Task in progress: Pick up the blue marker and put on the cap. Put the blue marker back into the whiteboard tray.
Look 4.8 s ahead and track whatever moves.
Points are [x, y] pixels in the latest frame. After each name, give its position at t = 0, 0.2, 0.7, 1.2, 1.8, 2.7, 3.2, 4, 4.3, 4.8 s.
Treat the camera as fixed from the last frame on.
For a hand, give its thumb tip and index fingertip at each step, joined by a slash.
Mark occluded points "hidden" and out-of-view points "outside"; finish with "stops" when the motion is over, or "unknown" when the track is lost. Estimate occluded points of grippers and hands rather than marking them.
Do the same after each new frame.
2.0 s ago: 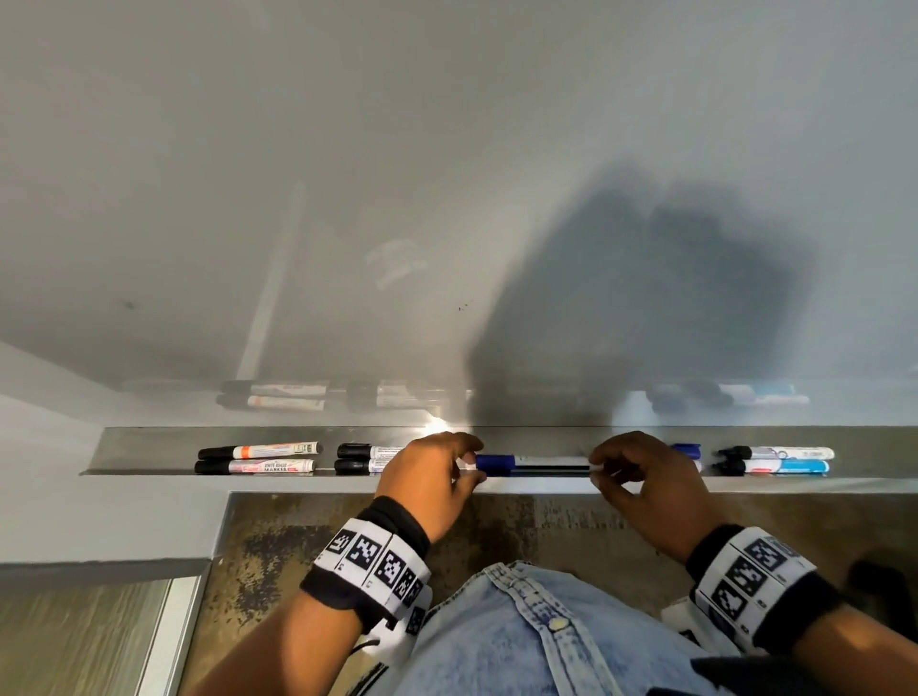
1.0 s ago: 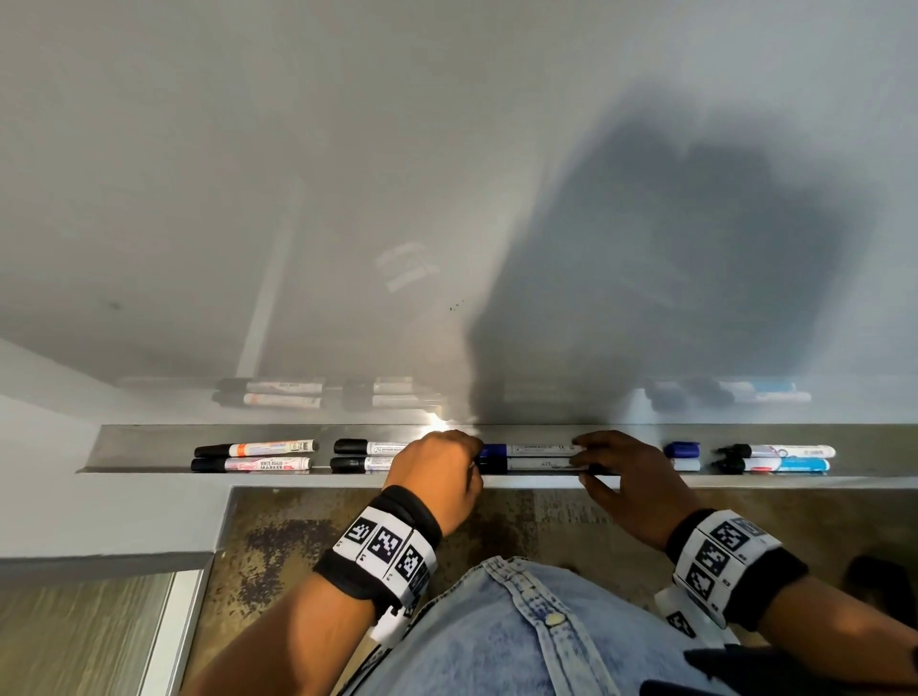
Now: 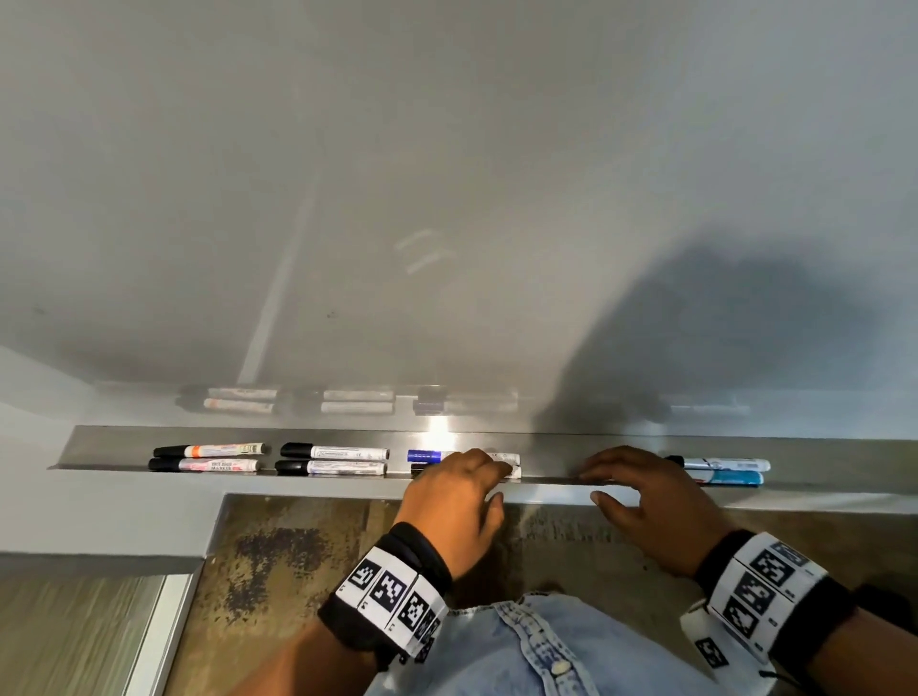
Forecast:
teal and white marker: [717, 476] [717, 476] [717, 476] [717, 476] [707, 476] [700, 478] [676, 456] [647, 444] [648, 447] [652, 455]
white marker cap: [616, 473] [616, 473] [616, 473] [616, 473] [608, 469] [596, 464] [592, 450] [576, 446] [579, 447] [581, 454]
left hand: [502, 491]/[514, 460] [486, 484]/[501, 457] [456, 495]/[470, 476] [578, 477]/[586, 453] [634, 480]/[642, 457] [601, 472]/[607, 454] [605, 457]/[602, 443] [582, 448]/[586, 436] [585, 447]/[591, 441] [592, 458]/[592, 450]
right hand: [592, 496]/[578, 480] [591, 496]/[579, 481] [550, 515]/[539, 496] [692, 483]/[681, 464] [736, 484]/[724, 466] [727, 496]/[715, 475] [715, 474]/[700, 449] [686, 453]/[657, 433] [685, 452]/[660, 436] [683, 461]/[658, 442]

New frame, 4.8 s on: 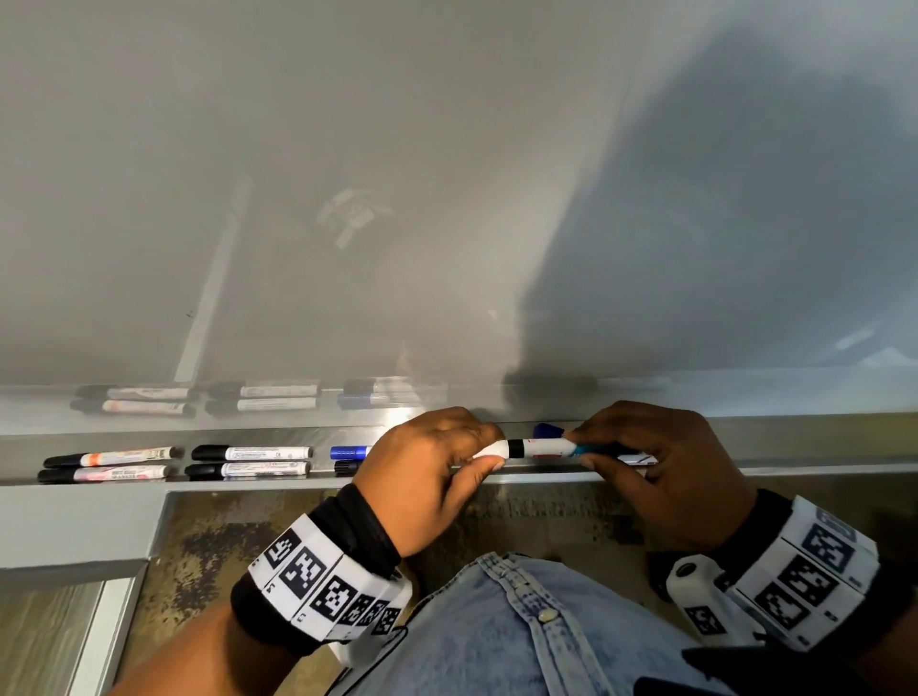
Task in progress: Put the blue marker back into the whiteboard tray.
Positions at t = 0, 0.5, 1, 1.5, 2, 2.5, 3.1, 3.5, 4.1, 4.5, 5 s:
teal and white marker: [562, 448] [556, 481] [534, 468] [536, 462] [545, 461] stops
white marker with black neck and red print: [633, 459] [632, 460] [631, 460] [641, 452] [653, 455] [673, 467] [675, 468] [648, 458] [583, 447] [555, 453] [554, 460]
blue marker cap: [546, 431] [546, 431] [546, 431] [546, 431] [546, 431] [544, 440] [541, 453] [539, 463] [473, 452] [465, 447] [486, 459]
white marker cap: [493, 449] [494, 481] [484, 469] hidden hidden hidden hidden hidden [488, 464] stops
left hand: [499, 455]/[503, 445] [503, 486]/[508, 473] [489, 469]/[495, 461] [498, 462]/[505, 452] [541, 461]/[529, 445] [537, 444]/[542, 440] [559, 441]/[557, 430] [540, 480]/[545, 463] [477, 467]/[477, 446] [468, 461]/[469, 437] [488, 467]/[494, 445]
right hand: [587, 455]/[566, 435] [581, 510]/[564, 453] [635, 461]/[622, 443] [644, 464]/[633, 446] [648, 465]/[637, 447] [661, 476]/[651, 455] [665, 474]/[644, 452] [643, 472]/[625, 447] [588, 456]/[563, 435] [562, 462]/[551, 445] [549, 472]/[535, 439]

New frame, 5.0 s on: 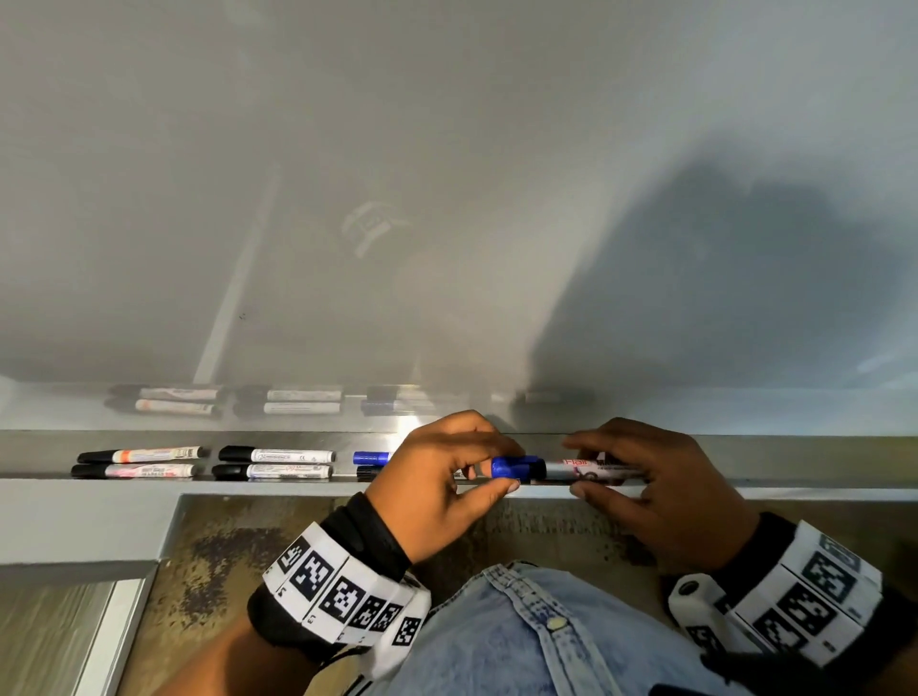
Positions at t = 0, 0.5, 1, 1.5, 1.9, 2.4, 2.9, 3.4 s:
white marker with black neck and red print: [585, 469] [586, 470] [592, 474] [588, 473] [573, 512] [570, 462] [564, 451] [562, 460]
blue marker cap: [511, 468] [510, 467] [518, 470] [510, 471] [505, 514] [510, 458] [511, 448] [508, 458]
left hand: [516, 475]/[523, 453] [517, 468]/[524, 450] [521, 468]/[533, 450] [515, 478]/[526, 455] [506, 525]/[514, 497] [495, 461]/[512, 435] [499, 465]/[508, 435] [497, 467]/[506, 445]
right hand: [578, 482]/[563, 449] [583, 481]/[572, 462] [585, 483]/[576, 461] [581, 492]/[569, 460] [604, 526]/[616, 504] [618, 484]/[604, 462] [605, 481]/[601, 444] [609, 487]/[599, 455]

